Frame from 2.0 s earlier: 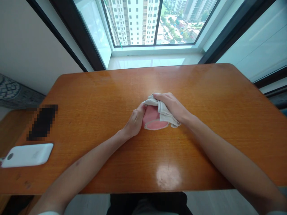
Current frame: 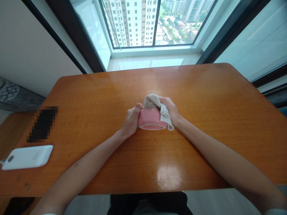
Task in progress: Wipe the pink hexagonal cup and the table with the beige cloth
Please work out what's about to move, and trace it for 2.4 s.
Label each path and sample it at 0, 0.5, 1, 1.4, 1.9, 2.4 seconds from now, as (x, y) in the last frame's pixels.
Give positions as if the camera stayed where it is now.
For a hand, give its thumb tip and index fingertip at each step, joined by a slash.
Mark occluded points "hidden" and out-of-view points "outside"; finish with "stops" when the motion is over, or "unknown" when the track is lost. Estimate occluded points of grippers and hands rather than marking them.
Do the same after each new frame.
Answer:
pink hexagonal cup: (151, 119) (149, 125) (149, 121) (150, 127) (149, 121) (152, 122)
beige cloth: (161, 108) (156, 117) (158, 113) (155, 118) (158, 114) (158, 109)
left hand: (141, 102)/(141, 117) (144, 107)/(144, 120) (141, 104)/(141, 118) (144, 108)/(143, 121) (141, 104)/(139, 117) (140, 106)/(139, 121)
right hand: (155, 97)/(161, 106) (148, 100)/(157, 110) (151, 98)/(159, 108) (148, 100)/(158, 110) (151, 98)/(159, 108) (153, 95)/(159, 106)

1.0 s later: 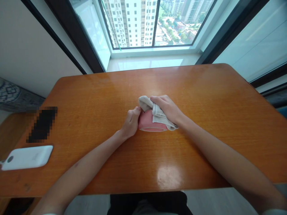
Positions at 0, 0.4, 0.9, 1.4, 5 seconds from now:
pink hexagonal cup: (149, 121) (150, 127) (149, 121) (151, 122) (147, 111)
left hand: (141, 104)/(140, 118) (144, 108)/(142, 121) (140, 105)/(139, 118) (140, 106)/(139, 121) (153, 117)/(141, 120)

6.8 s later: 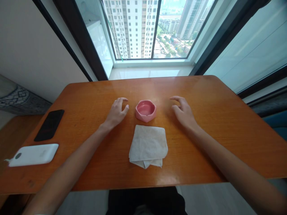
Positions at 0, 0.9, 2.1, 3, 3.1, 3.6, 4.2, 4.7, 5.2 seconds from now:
pink hexagonal cup: (146, 110) (146, 110) (146, 110) (105, 96) (105, 96) (102, 97) stops
beige cloth: (148, 146) (148, 146) (148, 146) (148, 146) (148, 146) (148, 146) (116, 118) (113, 116) (113, 116)
left hand: (128, 105)/(127, 102) (130, 98)/(128, 91) (152, 105)/(155, 96) (113, 94)/(108, 90) (113, 93)/(107, 89) (204, 188)/(224, 181) (134, 103)/(135, 97) (124, 101)/(126, 96) (149, 108)/(146, 100)
right hand: (173, 107)/(170, 99) (158, 95)/(161, 89) (159, 96)/(160, 90) unknown

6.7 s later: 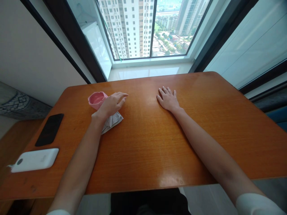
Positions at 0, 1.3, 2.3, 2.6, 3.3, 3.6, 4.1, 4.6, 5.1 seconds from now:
pink hexagonal cup: (97, 100) (97, 100) (152, 116) stops
beige cloth: (111, 121) (111, 121) (111, 121) (111, 121) (111, 121) (111, 121) (148, 151) (147, 154) (147, 154)
left hand: (127, 99)/(129, 97) (95, 88)/(95, 85) (147, 103)/(153, 105) (138, 99)/(142, 96) (113, 99)/(109, 94) stops
right hand: (158, 96)/(159, 90) (158, 95)/(159, 89) (158, 95)/(159, 89) (158, 96)/(159, 89) (157, 96)/(159, 90) (174, 80)/(167, 67) (133, 178)/(134, 149) (139, 171)/(145, 143) (129, 172)/(137, 139)

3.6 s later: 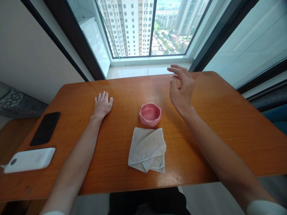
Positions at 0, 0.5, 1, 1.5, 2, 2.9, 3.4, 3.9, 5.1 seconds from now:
beige cloth: (148, 149) (147, 150) (147, 153) (147, 153) (146, 161) (146, 175) (167, 152) (168, 103) (156, 113)
right hand: (175, 78)/(168, 64) (133, 178)/(134, 149) (139, 170)/(145, 142) (129, 172)/(137, 138) (128, 197)/(133, 149) (144, 192)/(131, 167) (183, 138)/(167, 140) (161, 114)/(163, 92) (148, 115)/(154, 121)

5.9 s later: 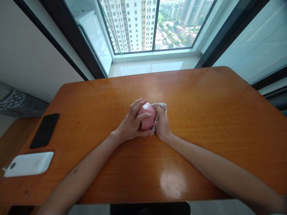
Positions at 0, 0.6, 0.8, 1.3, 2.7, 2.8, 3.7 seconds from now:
pink hexagonal cup: (147, 116) (144, 119) (144, 120) (142, 123) (146, 122) stops
beige cloth: (157, 113) (154, 119) (154, 120) (154, 121) (156, 123) (155, 124) (155, 122)
left hand: (153, 134)/(151, 116) (144, 128)/(144, 111) (142, 124)/(143, 110) (139, 116)/(147, 109) (150, 139)/(148, 112) (149, 138)/(146, 110) (150, 141)/(148, 111)
right hand: (157, 103)/(154, 113) (154, 105)/(148, 114) (153, 106)/(144, 113) (146, 113)/(146, 123) (155, 106)/(143, 115) (154, 109)/(142, 116) (155, 105)/(145, 115)

